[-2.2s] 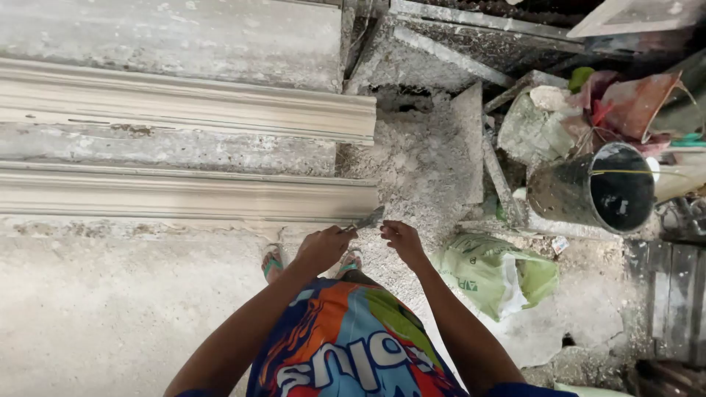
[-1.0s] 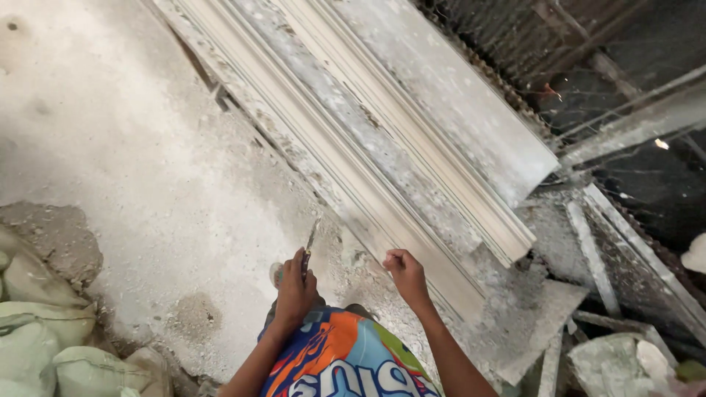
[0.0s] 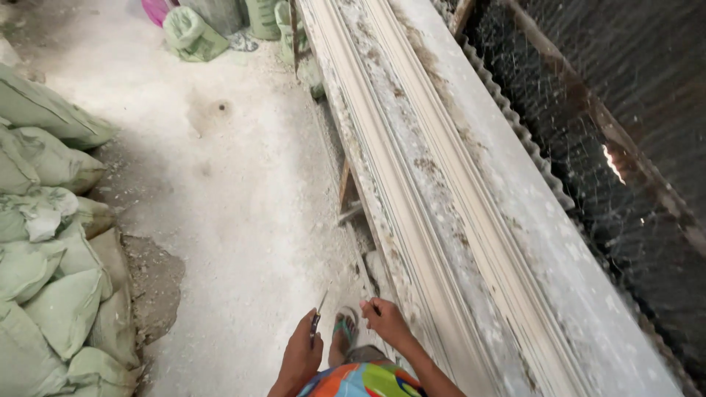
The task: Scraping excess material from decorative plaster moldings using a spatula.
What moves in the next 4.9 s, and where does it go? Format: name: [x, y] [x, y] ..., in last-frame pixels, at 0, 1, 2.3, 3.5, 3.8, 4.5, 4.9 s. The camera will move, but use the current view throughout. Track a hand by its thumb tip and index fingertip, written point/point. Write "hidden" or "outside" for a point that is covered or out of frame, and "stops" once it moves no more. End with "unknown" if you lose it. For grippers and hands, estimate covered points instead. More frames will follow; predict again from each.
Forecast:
metal spatula with dark handle: [318, 313] [270, 99] outside outside stops
left hand: [316, 340]/[315, 312] [269, 110]/[268, 100] outside outside outside stops
right hand: [361, 304]/[366, 320] [312, 125]/[314, 125] outside outside outside outside outside

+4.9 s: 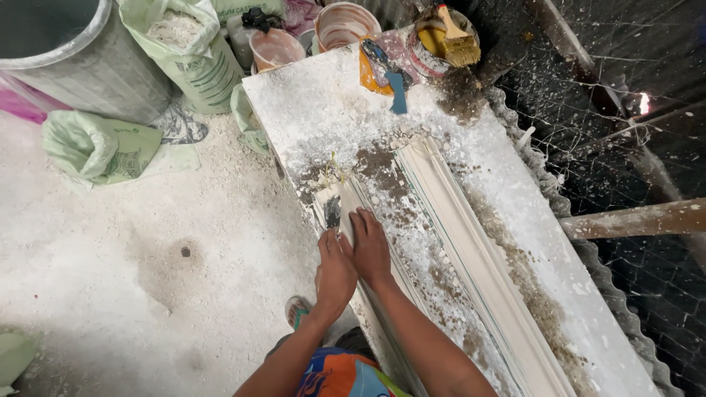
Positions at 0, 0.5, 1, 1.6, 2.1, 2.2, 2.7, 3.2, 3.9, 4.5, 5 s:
metal spatula with dark handle: [332, 219] [340, 232] [334, 224] [328, 218] [334, 221] [332, 217] [336, 225] [319, 267] [310, 217] [310, 198] [315, 209]
left hand: [343, 255]/[332, 229] [354, 270]/[341, 245] [345, 257]/[336, 233] [342, 247]/[332, 229] [344, 253]/[335, 232] [344, 244]/[333, 227] [347, 253]/[338, 234] [322, 297]/[315, 278] [285, 220]/[298, 212] [277, 188]/[289, 195] [281, 199]/[293, 205]
right hand: [341, 236]/[351, 212] [346, 242]/[355, 215] [343, 241]/[354, 218] [343, 240]/[353, 217] [345, 242]/[356, 220] [345, 242]/[355, 220] [346, 243]/[356, 220] [350, 244]/[362, 223] [344, 246]/[360, 222] [336, 241]/[357, 228] [337, 245]/[361, 234]

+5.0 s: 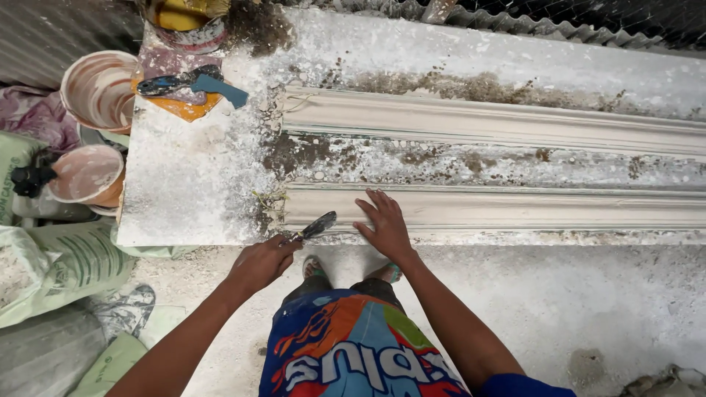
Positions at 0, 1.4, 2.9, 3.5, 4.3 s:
metal spatula with dark handle: [311, 229] [371, 225] [402, 225] [414, 224] [434, 225]
left hand: [289, 257]/[297, 248] [350, 247]/[358, 242] [382, 247]/[389, 242] [398, 247]/[403, 241] [417, 247]/[422, 241]
right hand: [353, 225]/[355, 201] [390, 223]/[397, 197] [424, 222]/[431, 197] [431, 221]/[436, 198] [449, 224]/[453, 201]

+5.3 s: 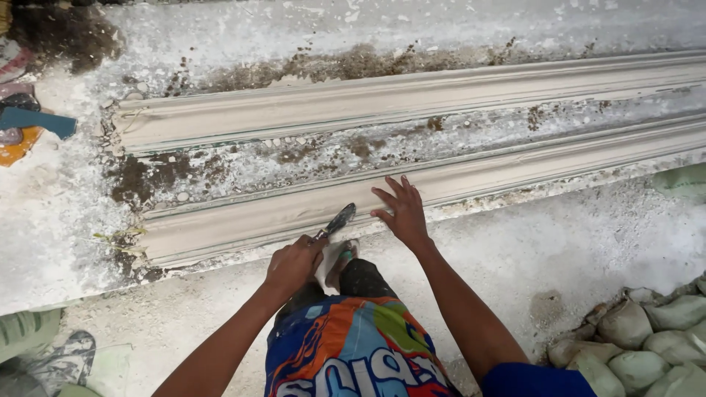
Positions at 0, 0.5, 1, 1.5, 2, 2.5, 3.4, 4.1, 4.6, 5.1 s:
metal spatula with dark handle: [334, 224] [361, 217] [386, 214] [387, 220] [414, 211] [450, 203] [492, 195] [525, 190] [545, 186] [569, 182]
left hand: [318, 254]/[324, 246] [347, 244]/[350, 239] [374, 246]/[376, 235] [374, 251]/[378, 241] [399, 239]/[405, 229] [437, 227]/[442, 221] [484, 222]/[481, 215] [514, 213]/[514, 209] [539, 207]/[538, 202] [563, 203]/[560, 197]
right hand: [369, 215]/[370, 189] [385, 211]/[390, 184] [405, 206]/[412, 174] [422, 209]/[427, 182] [435, 204]/[442, 178] [461, 200]/[471, 173] [503, 189]/[506, 162] [526, 191]/[535, 159] [553, 185]/[558, 157] [578, 182]/[580, 157]

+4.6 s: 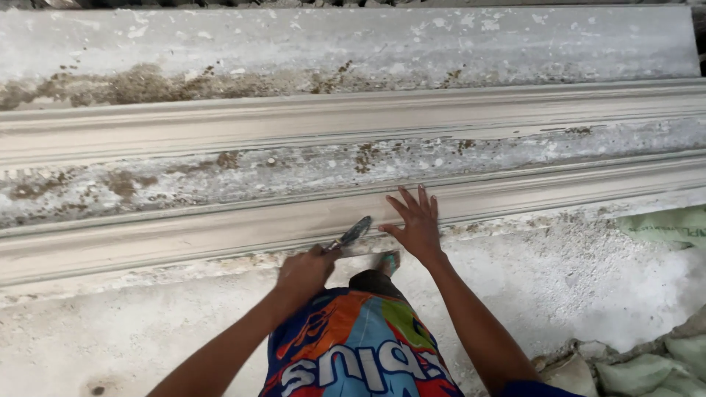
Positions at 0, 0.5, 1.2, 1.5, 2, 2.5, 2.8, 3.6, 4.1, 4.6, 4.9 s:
metal spatula with dark handle: [347, 236] [388, 231] [451, 230] [474, 227] [492, 224] [531, 221] [551, 221] [575, 215] [587, 213] [609, 212] [638, 210]
left hand: [331, 263]/[340, 256] [371, 258]/[376, 249] [436, 259]/[445, 248] [460, 254]/[464, 247] [482, 254]/[477, 247] [524, 247]/[518, 241] [543, 249]/[539, 242] [568, 240]/[564, 233] [582, 235]/[575, 229] [599, 236]/[599, 228] [621, 230]/[626, 226]
right hand: [380, 231]/[385, 199] [417, 229]/[420, 199] [472, 222]/[480, 193] [485, 223]/[494, 194] [516, 218]/[532, 186] [549, 214]/[566, 183] [572, 215]/[589, 186] [620, 207]/[636, 179] [632, 206]/[644, 180] [636, 206]/[646, 180] [648, 206]/[658, 180]

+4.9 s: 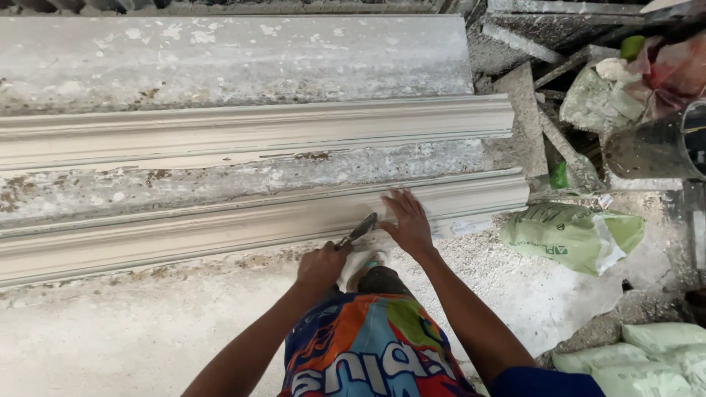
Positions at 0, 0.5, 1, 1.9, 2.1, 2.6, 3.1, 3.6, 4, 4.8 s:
metal spatula with dark handle: [356, 232] [372, 229] [415, 222] [408, 224] [404, 225] [410, 224] [420, 222] [467, 218] [485, 217] [535, 162]
left hand: [334, 255]/[345, 249] [354, 253]/[365, 248] [397, 242]/[406, 240] [398, 249]/[390, 248] [392, 249]/[391, 246] [399, 249]/[395, 245] [406, 245]/[409, 239] [453, 237]/[460, 234] [471, 240]/[478, 234] [512, 176]/[528, 162]
right hand: [377, 226]/[381, 197] [393, 223]/[398, 196] [440, 216]/[447, 190] [478, 215]/[488, 190] [479, 214]/[490, 190] [507, 206]/[513, 189] [537, 204]/[537, 203] [533, 215]/[527, 215] [524, 219]/[521, 221] [565, 225]/[560, 217]

